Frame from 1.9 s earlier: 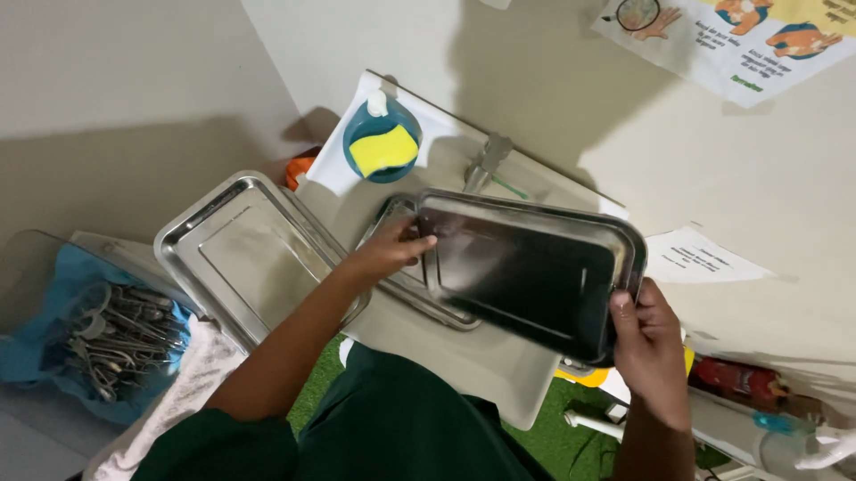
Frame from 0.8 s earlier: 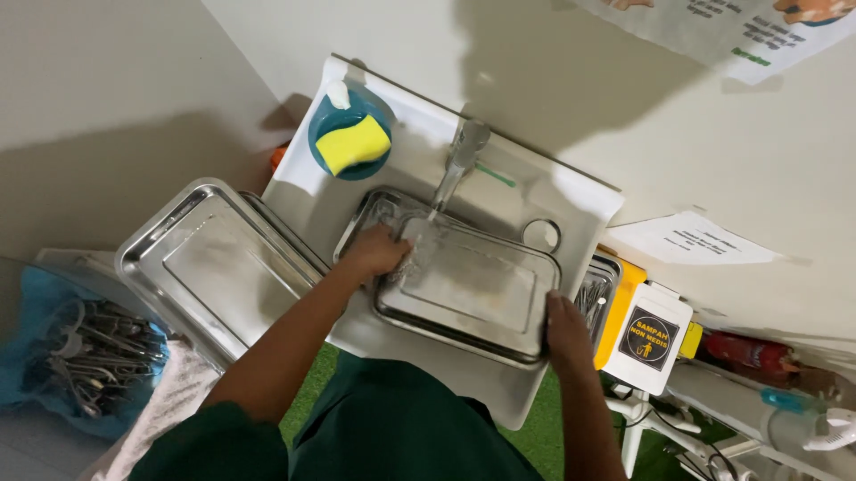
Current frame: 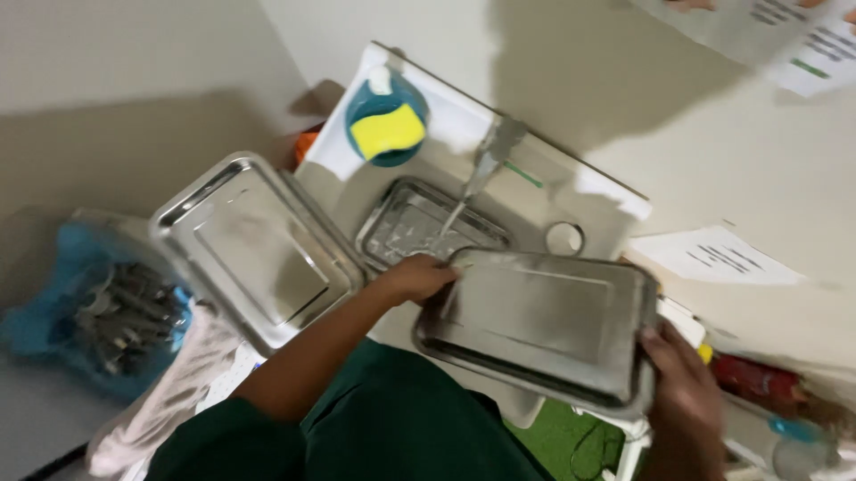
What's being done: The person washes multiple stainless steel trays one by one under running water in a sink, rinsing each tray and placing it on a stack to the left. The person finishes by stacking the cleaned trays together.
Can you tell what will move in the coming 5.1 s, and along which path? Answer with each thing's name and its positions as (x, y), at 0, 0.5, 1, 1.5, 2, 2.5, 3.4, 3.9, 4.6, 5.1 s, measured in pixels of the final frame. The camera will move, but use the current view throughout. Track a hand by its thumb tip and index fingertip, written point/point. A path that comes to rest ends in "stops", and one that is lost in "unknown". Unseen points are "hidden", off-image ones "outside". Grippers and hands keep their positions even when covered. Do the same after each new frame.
stainless steel tray: (535, 326) (400, 326) (260, 258) (264, 242) stops
stainless steel tray: (428, 232) (428, 232) (428, 232) (435, 238) (445, 241) (447, 241) (457, 251) (461, 253) (474, 257) (458, 245)
left hand: (459, 272)/(432, 292) (300, 226)/(320, 221) (163, 215)/(147, 202) (301, 194)/(309, 178) (378, 232)/(366, 223) (374, 222)/(362, 215) (380, 234)/(371, 232) (382, 230)/(372, 226) (385, 234)/(374, 232) (381, 232)/(360, 219)
right hand: (653, 334)/(655, 324) (482, 414)/(454, 396) (317, 336)/(284, 346) (471, 276)/(488, 261) (494, 276)/(502, 276) (491, 277)/(501, 274) (507, 282)/(523, 276) (508, 282)/(531, 272) (548, 278)/(563, 272) (520, 273)/(521, 266)

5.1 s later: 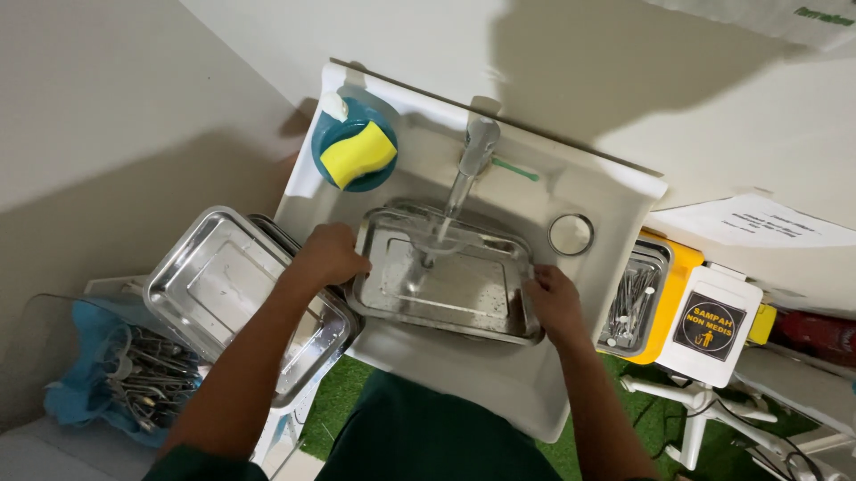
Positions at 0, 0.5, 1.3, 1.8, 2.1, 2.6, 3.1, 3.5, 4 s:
stainless steel tray: (445, 277) (432, 263) (489, 247) (470, 258) (462, 262) (451, 260) (447, 251) (444, 250) (433, 251)
left hand: (369, 267)/(347, 255) (358, 262)/(346, 240) (406, 225)/(403, 201) (493, 255)/(471, 213) (462, 233)/(428, 202) (486, 268)/(487, 230) (388, 239)/(379, 204) (366, 247)/(350, 224) (358, 259)/(347, 247)
right hand: (531, 282)/(532, 270) (517, 273)/(526, 255) (560, 275)/(571, 258) (549, 272)/(546, 261) (540, 273)/(537, 263) (528, 269)/(529, 253) (523, 256)/(519, 255) (521, 248)/(517, 248) (514, 248)/(511, 242)

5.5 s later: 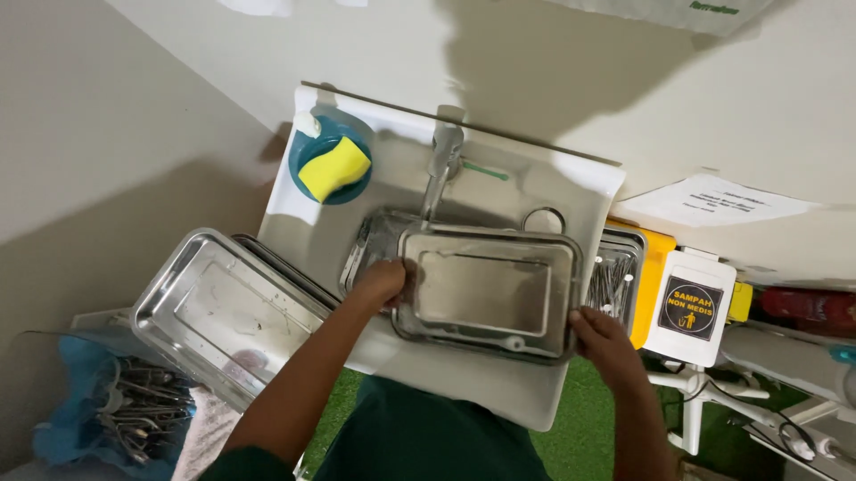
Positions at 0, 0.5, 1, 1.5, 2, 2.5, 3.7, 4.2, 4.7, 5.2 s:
stainless steel tray: (487, 291) (447, 268) (434, 268) (451, 279) (450, 263) (432, 258) (425, 270) (405, 292) (428, 316) (429, 303)
left hand: (401, 260)/(404, 283) (369, 258)/(362, 266) (359, 254)/(349, 268) (378, 247)/(373, 269) (375, 223)/(374, 244) (359, 234)/(351, 235) (351, 243)/(342, 253) (330, 262)/(318, 297) (340, 291)/(320, 319) (351, 304)/(334, 327)
right hand: (576, 316)/(563, 324) (525, 293)/(522, 307) (512, 289)/(513, 309) (532, 300)/(533, 322) (527, 290)/(526, 305) (513, 280)/(515, 289) (513, 297)/(512, 302) (489, 288)/(485, 288) (530, 320)/(523, 318) (519, 308)/(509, 304)

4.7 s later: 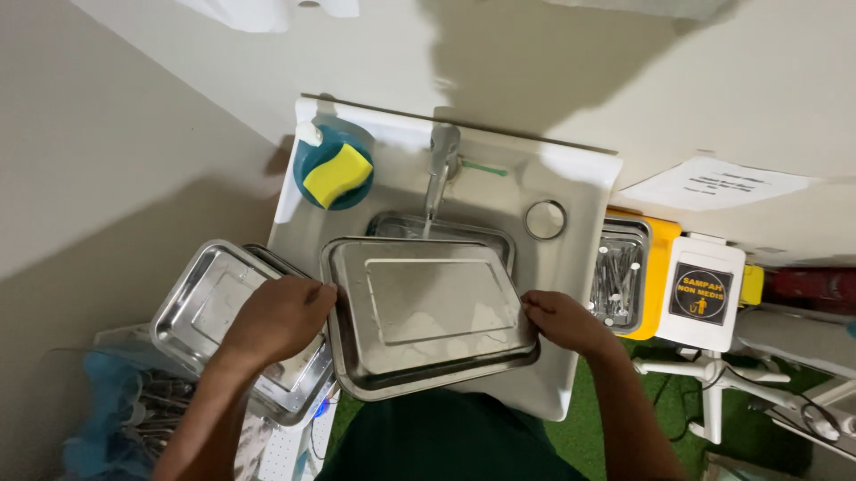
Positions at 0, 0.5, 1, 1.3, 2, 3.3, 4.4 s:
stainless steel tray: (428, 313) (426, 301) (403, 237) (317, 307) (255, 321) (237, 331) (237, 331)
stainless steel tray: (441, 234) (441, 234) (441, 234) (441, 234) (441, 234) (423, 279) (430, 271)
left hand: (333, 289)/(317, 318) (339, 299)/(326, 323) (220, 323)/(227, 317) (142, 362)/(169, 333) (159, 297)/(153, 273) (355, 261)/(338, 255) (362, 254)/(349, 246)
right hand: (528, 310)/(521, 309) (516, 299)/(506, 296) (502, 256)/(491, 256) (449, 272)/(438, 272) (345, 357)/(351, 341) (424, 253)/(428, 233) (501, 281)/(514, 263)

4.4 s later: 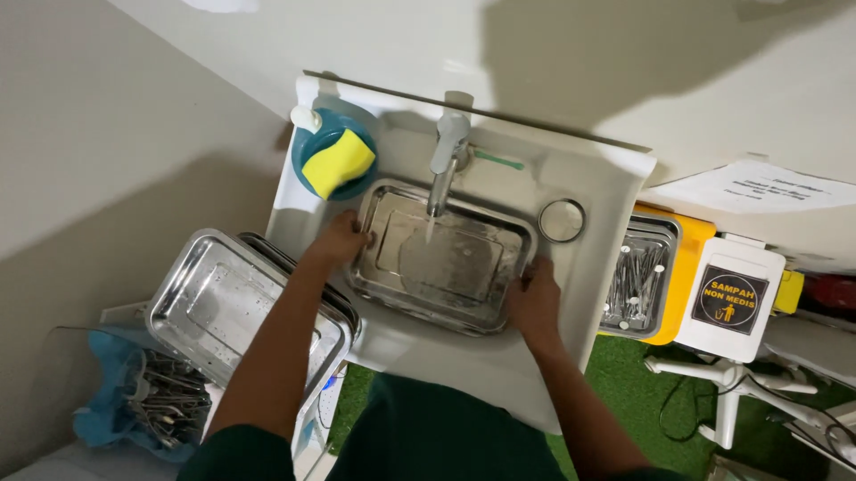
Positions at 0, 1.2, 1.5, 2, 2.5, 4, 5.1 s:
stainless steel tray: (441, 257) (446, 236) (436, 235) (431, 234) (431, 233) (471, 274) (486, 288)
left hand: (371, 239)/(358, 229) (377, 215)/(368, 207) (364, 221)/(353, 213) (356, 225)/(348, 220) (355, 224)/(345, 216) (393, 249)/(384, 251) (375, 255)/(384, 263)
right hand: (517, 277)/(533, 259) (520, 264)/(536, 247) (511, 259)/(528, 235) (512, 255)/(522, 236) (508, 251)/(524, 234) (562, 268)/(572, 262) (582, 321)/(575, 325)

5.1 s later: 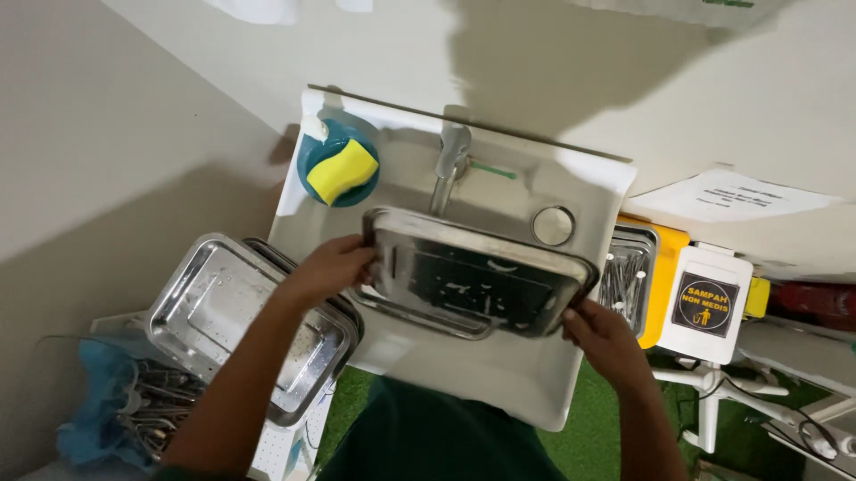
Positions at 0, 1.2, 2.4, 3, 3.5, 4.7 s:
stainless steel tray: (475, 277) (481, 266) (437, 248) (423, 246) (424, 260) (532, 291)
left hand: (369, 252)/(378, 261) (401, 227)/(402, 225) (357, 230)/(353, 225) (344, 233)/(338, 230) (345, 241)/(337, 251) (436, 256)/(444, 232)
right hand: (566, 315)/(560, 320) (557, 301)/(550, 316) (516, 267)/(518, 278) (497, 275)/(508, 284) (503, 272)/(509, 288) (618, 333)/(619, 345)

